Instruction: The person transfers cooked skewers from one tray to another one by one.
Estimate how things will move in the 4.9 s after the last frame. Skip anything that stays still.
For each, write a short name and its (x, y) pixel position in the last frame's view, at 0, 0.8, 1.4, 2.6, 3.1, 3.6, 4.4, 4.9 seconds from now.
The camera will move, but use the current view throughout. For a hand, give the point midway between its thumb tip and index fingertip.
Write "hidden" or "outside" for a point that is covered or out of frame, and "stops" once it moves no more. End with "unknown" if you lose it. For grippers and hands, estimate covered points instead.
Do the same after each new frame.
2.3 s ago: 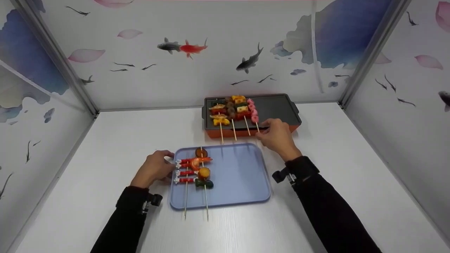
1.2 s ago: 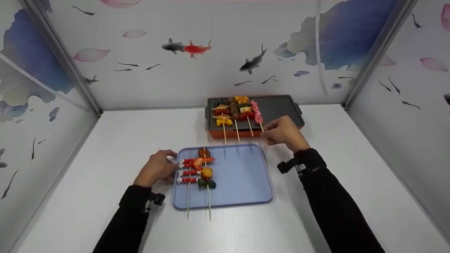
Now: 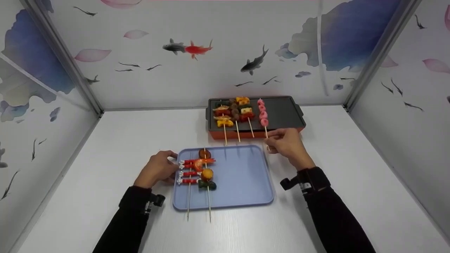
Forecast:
pink shrimp skewer: (263, 116) (266, 118) (261, 127) (236, 147) (225, 156) (221, 164) (220, 170) (220, 171)
right hand: (269, 140) (270, 146) (267, 158) (247, 181) (238, 189) (234, 195) (227, 201) (227, 200)

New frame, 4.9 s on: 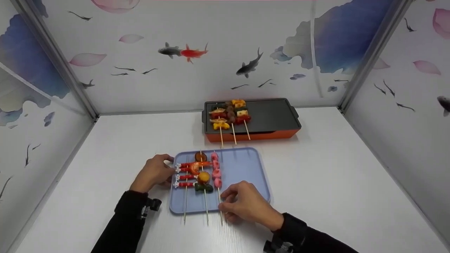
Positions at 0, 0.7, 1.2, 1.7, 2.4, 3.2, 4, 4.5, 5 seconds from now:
right hand: (224, 203) (226, 196) (230, 185) (237, 173) (249, 150) (251, 135) (250, 133) (257, 134) (256, 141)

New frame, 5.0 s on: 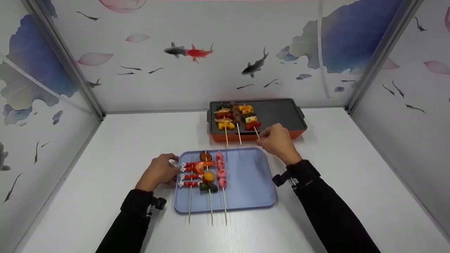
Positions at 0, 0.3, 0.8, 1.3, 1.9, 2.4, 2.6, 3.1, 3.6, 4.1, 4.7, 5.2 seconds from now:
yellow, green and red vegetable skewer: (251, 120) (250, 121) (250, 121) (251, 121) (260, 123) (263, 131) (261, 135) (259, 150) (253, 160) (244, 169) (236, 171) (235, 173)
right hand: (261, 142) (260, 142) (260, 143) (260, 145) (267, 150) (269, 162) (267, 168) (266, 184) (259, 194) (253, 201) (247, 204) (245, 205)

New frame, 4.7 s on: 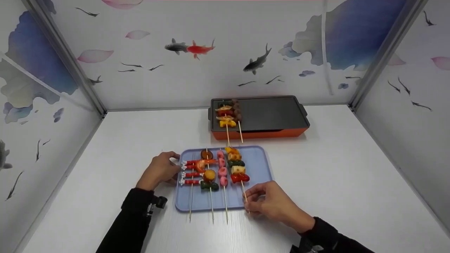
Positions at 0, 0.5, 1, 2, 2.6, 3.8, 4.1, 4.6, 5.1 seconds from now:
right hand: (249, 203) (247, 204) (249, 201) (256, 182) (260, 171) (256, 148) (255, 142) (252, 137) (248, 134)

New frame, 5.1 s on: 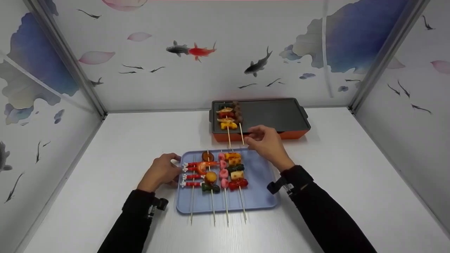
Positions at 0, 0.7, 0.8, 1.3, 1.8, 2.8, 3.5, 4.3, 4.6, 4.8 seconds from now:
brown meatball skewer: (238, 115) (238, 115) (238, 115) (239, 115) (238, 115) (240, 118) (240, 119) (247, 121) (249, 123) (249, 126)
right hand: (250, 136) (245, 135) (245, 135) (245, 135) (245, 136) (246, 140) (248, 141) (255, 146) (256, 151) (257, 155)

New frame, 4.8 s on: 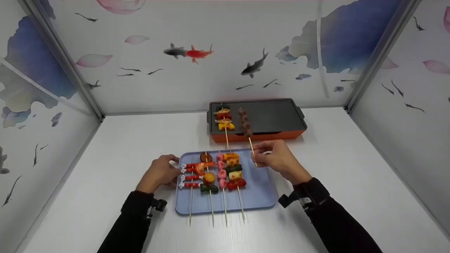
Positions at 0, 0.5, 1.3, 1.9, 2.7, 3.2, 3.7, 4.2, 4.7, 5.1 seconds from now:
brown meatball skewer: (246, 126) (247, 129) (250, 136) (252, 143) (252, 154) (251, 162) (250, 167) (249, 171) stops
right hand: (255, 155) (255, 160) (260, 170) (263, 177) (264, 188) (263, 196) (262, 201) (261, 204) stops

